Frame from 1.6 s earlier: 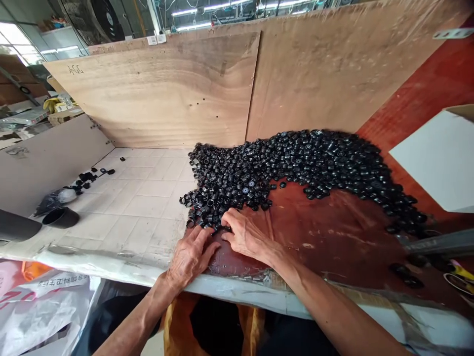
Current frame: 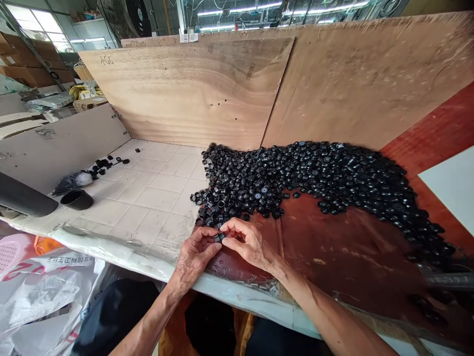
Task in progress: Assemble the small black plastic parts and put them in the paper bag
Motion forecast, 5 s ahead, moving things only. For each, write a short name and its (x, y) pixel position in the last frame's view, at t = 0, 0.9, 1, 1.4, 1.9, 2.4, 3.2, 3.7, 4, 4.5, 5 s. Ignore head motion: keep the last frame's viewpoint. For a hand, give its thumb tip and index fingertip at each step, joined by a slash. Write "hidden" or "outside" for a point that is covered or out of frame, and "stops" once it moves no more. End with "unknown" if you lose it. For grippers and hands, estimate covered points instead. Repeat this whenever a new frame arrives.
round black plastic part: (218, 238) (219, 241) (220, 240) (219, 238) (217, 238) (221, 246) (232, 265) stops
small black plastic cap: hidden hidden hidden hidden hidden hidden (235, 234) (235, 234) (233, 224) (229, 226) (231, 230)
left hand: (221, 244)/(218, 235) (221, 247)/(221, 240) (221, 246)/(220, 239) (220, 245)/(218, 238) (218, 244)/(216, 236) (220, 251)/(223, 245) (217, 228)/(220, 224) (220, 233)/(224, 225) (228, 233)/(225, 225) stops
right hand: (225, 240)/(222, 234) (224, 233)/(222, 238) (223, 237)/(221, 237) (221, 239)/(224, 250) (223, 241)/(227, 246) (228, 238)/(233, 244) (234, 240)/(228, 236) (234, 240)/(227, 237) (234, 229)/(234, 224) (233, 228)/(230, 225) (233, 234)/(229, 231)

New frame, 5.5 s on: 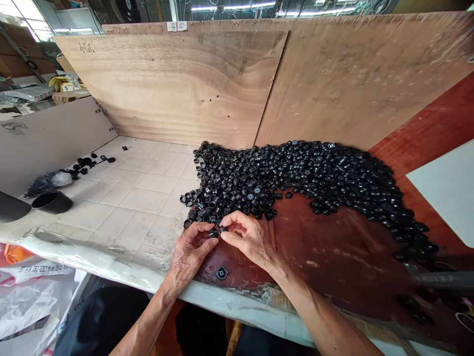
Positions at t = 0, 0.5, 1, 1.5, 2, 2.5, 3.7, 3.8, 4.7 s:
round black plastic part: (214, 232) (215, 233) (214, 235) (217, 237) (214, 232) (215, 232) (240, 277) stops
right hand: (225, 234)/(225, 229) (221, 234)/(221, 231) (218, 231)/(221, 240) (222, 229)/(229, 246) (219, 232)/(219, 238) (222, 234)/(218, 234) (230, 235)/(222, 226) (232, 236)/(223, 228) (225, 231)/(216, 228)

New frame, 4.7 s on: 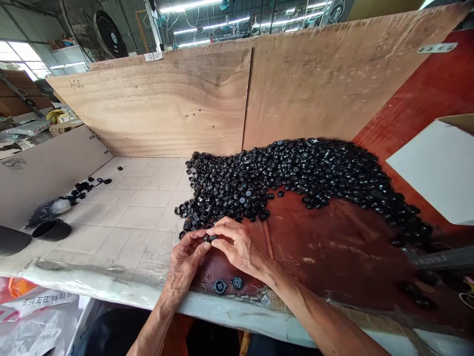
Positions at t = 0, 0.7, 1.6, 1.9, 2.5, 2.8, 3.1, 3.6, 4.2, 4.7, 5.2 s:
round black plastic part: (207, 238) (209, 240) (209, 239) (209, 241) (210, 241) (209, 240) (209, 241) (211, 258) (205, 283) stops
left hand: (209, 243)/(205, 235) (211, 246)/(209, 238) (208, 244)/(208, 235) (210, 245)/(210, 236) (212, 246)/(209, 240) (212, 247)/(209, 241) (210, 247)/(208, 241) (209, 262)/(215, 258) (195, 246)/(197, 246) (201, 257)/(202, 243) (202, 256)/(197, 246)
right hand: (217, 239)/(208, 237) (212, 237)/(214, 242) (212, 243)/(214, 244) (216, 242)/(211, 240) (215, 238)/(215, 244) (215, 240)/(214, 243) (215, 242)/(214, 244) (209, 258)/(215, 258) (217, 245)/(212, 245) (208, 252)/(207, 243) (205, 250)/(205, 244)

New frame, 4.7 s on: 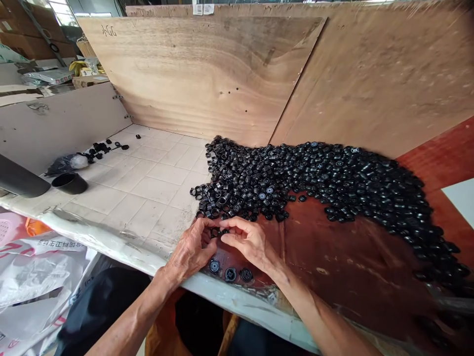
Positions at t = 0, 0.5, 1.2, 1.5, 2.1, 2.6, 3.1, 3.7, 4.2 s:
left hand: (212, 241)/(216, 227) (215, 240)/(211, 229) (221, 242)/(216, 235) (221, 242)/(216, 235) (220, 241)/(217, 235) (224, 243)/(222, 236) (220, 241)/(218, 235) (219, 238)/(216, 232) (218, 238)/(215, 231)
right hand: (223, 238)/(221, 229) (222, 235)/(222, 229) (226, 235)/(221, 234) (227, 235)/(217, 230) (224, 232)/(217, 232) (228, 235)/(228, 231) (224, 235)/(223, 235) (224, 231)/(226, 240) (224, 235)/(232, 245)

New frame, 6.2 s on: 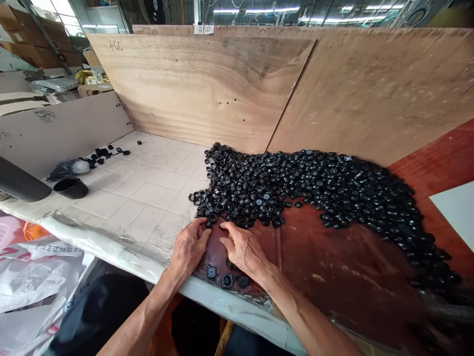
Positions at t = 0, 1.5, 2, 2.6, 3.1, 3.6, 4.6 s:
round black plastic part: (208, 224) (216, 238) stops
left hand: (208, 229)/(208, 220) (218, 245)/(215, 235) (218, 245)/(216, 236) (218, 245)/(217, 237) (218, 246)/(219, 240) (217, 243)/(214, 235) (215, 246)/(217, 245)
right hand: (226, 239)/(220, 229) (217, 239)/(218, 235) (222, 240)/(223, 244) (222, 238)/(226, 247) (222, 234)/(227, 252) (220, 237)/(229, 250) (219, 243)/(220, 241)

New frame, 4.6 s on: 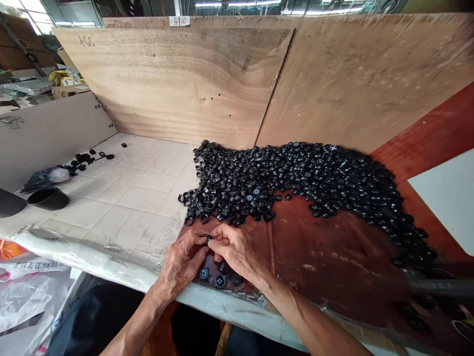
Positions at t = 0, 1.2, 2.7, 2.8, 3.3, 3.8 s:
round black plastic part: (207, 239) (215, 270) stops
round black plastic part: hidden (204, 223) (213, 227) stops
left hand: (206, 248)/(207, 246) (203, 229)/(203, 227) (215, 233)/(211, 225) (215, 233)/(212, 225) (213, 235)/(214, 227) (215, 235)/(216, 227)
right hand: (209, 244)/(210, 242) (216, 239)/(211, 237) (221, 229)/(222, 228) (221, 229)/(219, 221) (219, 227)/(216, 230) (219, 230)/(219, 231)

